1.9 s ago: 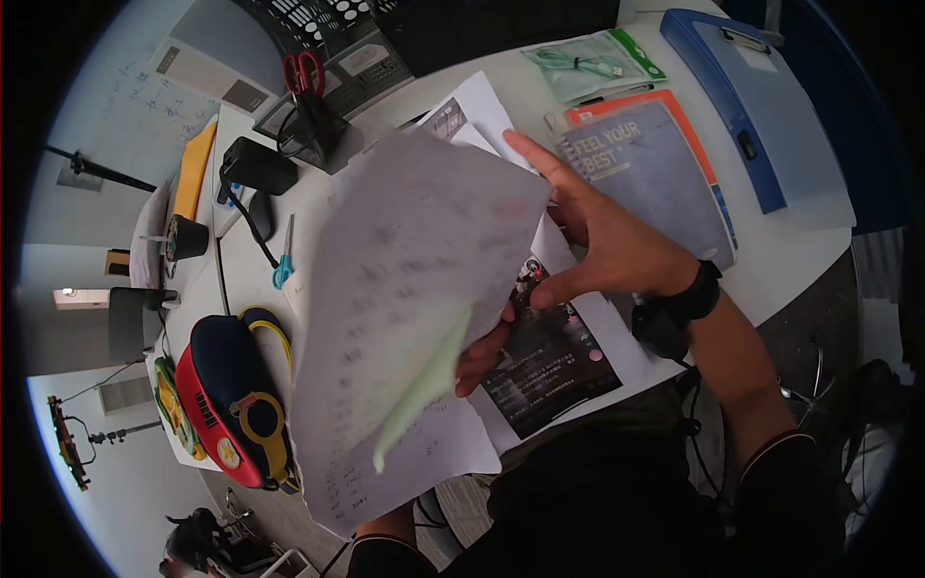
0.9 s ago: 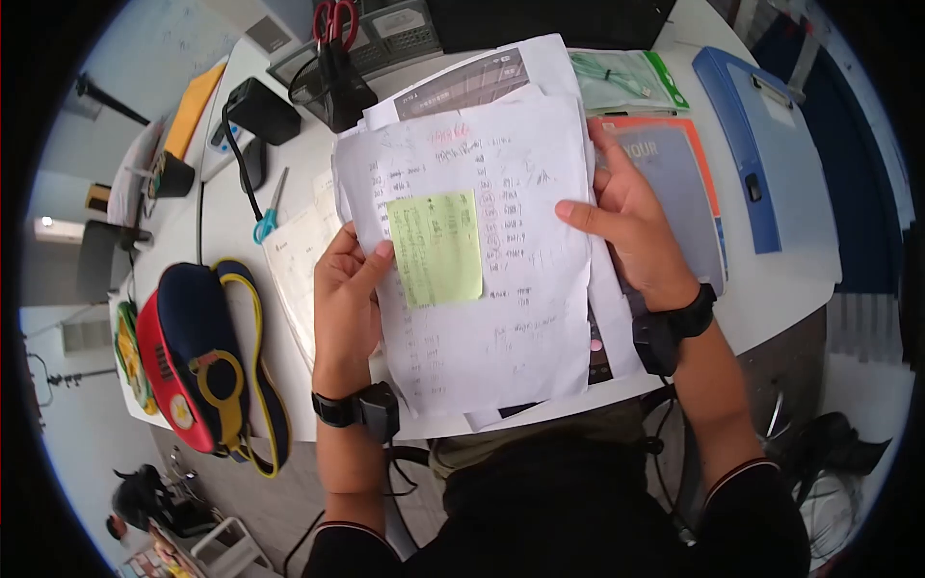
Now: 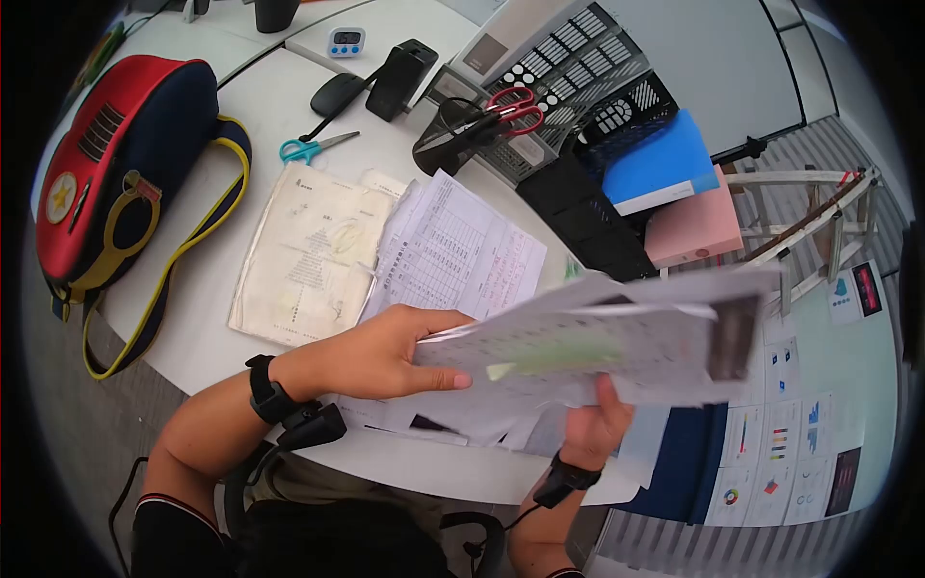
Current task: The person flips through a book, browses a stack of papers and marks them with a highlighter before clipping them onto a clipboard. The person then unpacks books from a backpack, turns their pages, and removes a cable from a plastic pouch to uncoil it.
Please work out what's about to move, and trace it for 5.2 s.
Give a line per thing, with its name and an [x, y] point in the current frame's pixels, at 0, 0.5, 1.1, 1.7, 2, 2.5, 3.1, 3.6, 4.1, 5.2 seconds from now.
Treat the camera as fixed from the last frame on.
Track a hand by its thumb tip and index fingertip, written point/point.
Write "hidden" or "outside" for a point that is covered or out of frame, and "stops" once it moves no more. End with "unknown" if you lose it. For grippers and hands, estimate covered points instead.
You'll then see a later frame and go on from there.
stack of white papers with green sticky note: [585, 351] [584, 376] [559, 374] [531, 339] [508, 351] [488, 345] [490, 367] [493, 370] [497, 361] [501, 338]
left hand: [470, 382]/[487, 342] [460, 377]/[488, 328] [463, 366]/[480, 289] [431, 294]/[442, 296] [422, 269]/[438, 268] [411, 244]/[411, 246] [421, 277]/[440, 270] [433, 279]/[453, 275] [435, 285]/[442, 282] [451, 299]/[452, 277]
right hand: [595, 381]/[623, 341] [619, 419]/[648, 365] [616, 405]/[648, 362] [616, 389]/[650, 336] [582, 393]/[609, 335] [550, 378]/[574, 325] [547, 370]/[544, 330] [555, 368]/[547, 334] [564, 372]/[554, 336] [555, 341]/[546, 321]

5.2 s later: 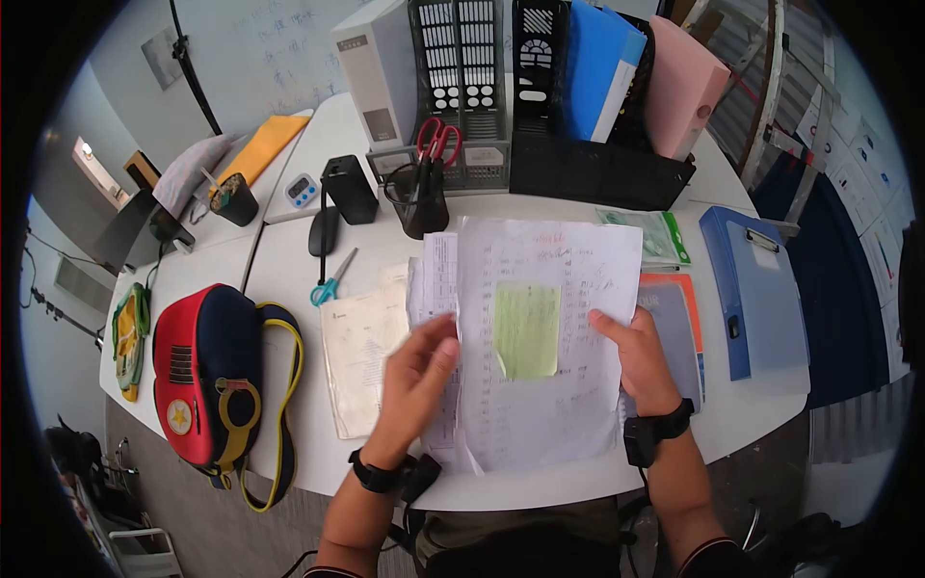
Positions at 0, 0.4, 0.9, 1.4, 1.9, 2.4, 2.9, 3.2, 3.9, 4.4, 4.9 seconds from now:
stack of white papers with green sticky note: [543, 341] [536, 347] [533, 353] [537, 348] [553, 339] [535, 330] [528, 332] [541, 331] [528, 341] [521, 348] [521, 347]
left hand: [455, 345]/[458, 322] [436, 335]/[420, 309] [447, 351]/[433, 320] [447, 350]/[434, 321] [452, 355]/[440, 327] [445, 340]/[449, 334] [454, 349]/[461, 341] [405, 326]/[393, 305] [422, 330]/[426, 320] [431, 336]/[449, 315] [418, 327]/[448, 320]
right hand: [594, 316]/[581, 299] [586, 318]/[576, 305] [580, 323]/[570, 308] [583, 320]/[575, 306] [595, 317]/[587, 297] [602, 312]/[599, 284] [603, 315]/[604, 282] [601, 320]/[602, 283] [602, 320]/[597, 287] stops

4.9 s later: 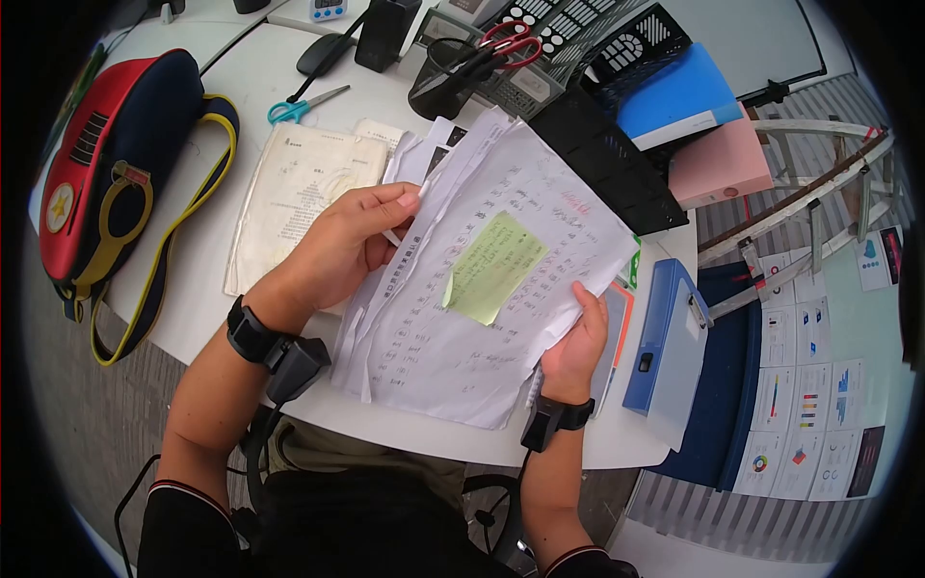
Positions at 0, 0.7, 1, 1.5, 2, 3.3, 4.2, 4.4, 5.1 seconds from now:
stack of white papers with green sticky note: [494, 276] [500, 271] [498, 268] [508, 259] [518, 258] [551, 261] [531, 260] stops
tiny white paper scrap: [423, 189] [409, 224] [406, 219] [402, 211] [398, 199] hidden [365, 175] stops
left hand: [410, 195]/[438, 207] [433, 251]/[443, 232] [432, 243]/[438, 230] [430, 230]/[435, 216] [418, 203]/[427, 200] [370, 141]/[368, 177] [381, 173]/[389, 164] stops
right hand: [581, 285]/[577, 254] [588, 286]/[586, 257] [581, 288]/[579, 255] [542, 293]/[557, 258] [552, 289]/[567, 256] [575, 285]/[578, 259] stops

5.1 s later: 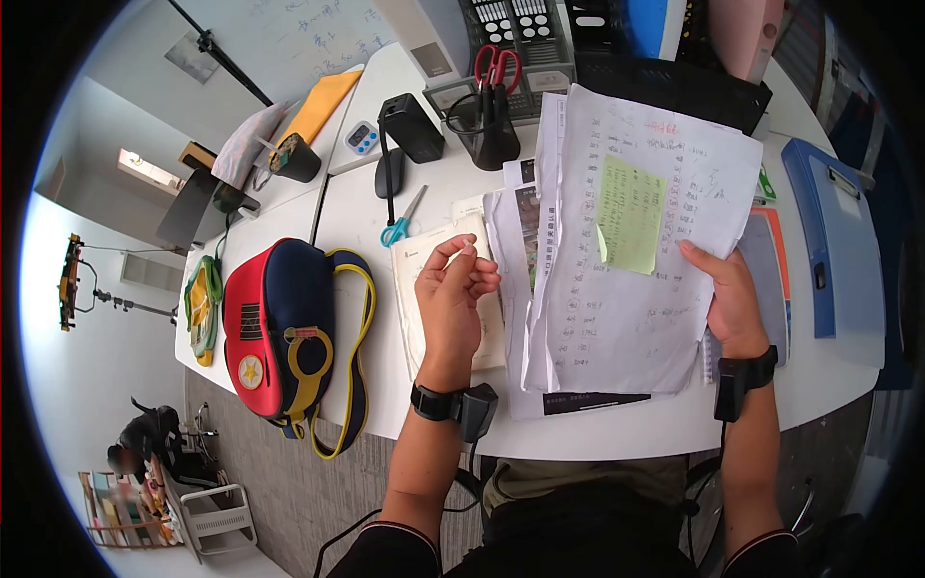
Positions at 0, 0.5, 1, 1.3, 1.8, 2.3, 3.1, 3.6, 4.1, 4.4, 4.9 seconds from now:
left hand: [465, 245]/[474, 241] [468, 245]/[485, 245] [470, 243]/[479, 230] [456, 242]/[466, 236] [449, 258]/[451, 242] [460, 265]/[457, 253] [474, 252]/[475, 258] [464, 249]/[463, 240] [460, 248]/[461, 240] [451, 251]/[453, 235] [448, 248]/[452, 238]

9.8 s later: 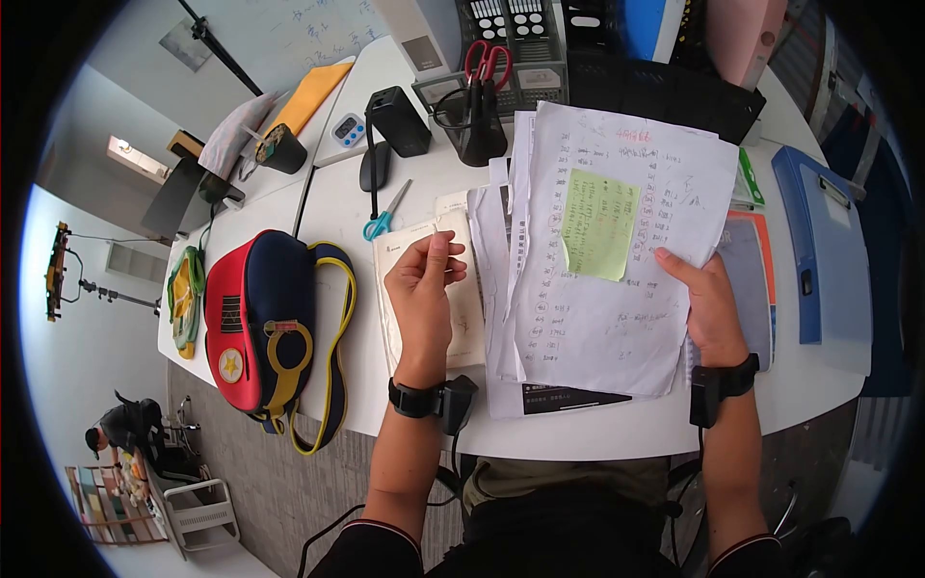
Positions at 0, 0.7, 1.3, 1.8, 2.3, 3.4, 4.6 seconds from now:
left hand: [437, 235]/[453, 236] [442, 243]/[453, 233] [426, 241]/[451, 256] [445, 239]/[453, 231] [449, 237]/[457, 239] [450, 239]/[458, 234] [433, 236]/[458, 265]

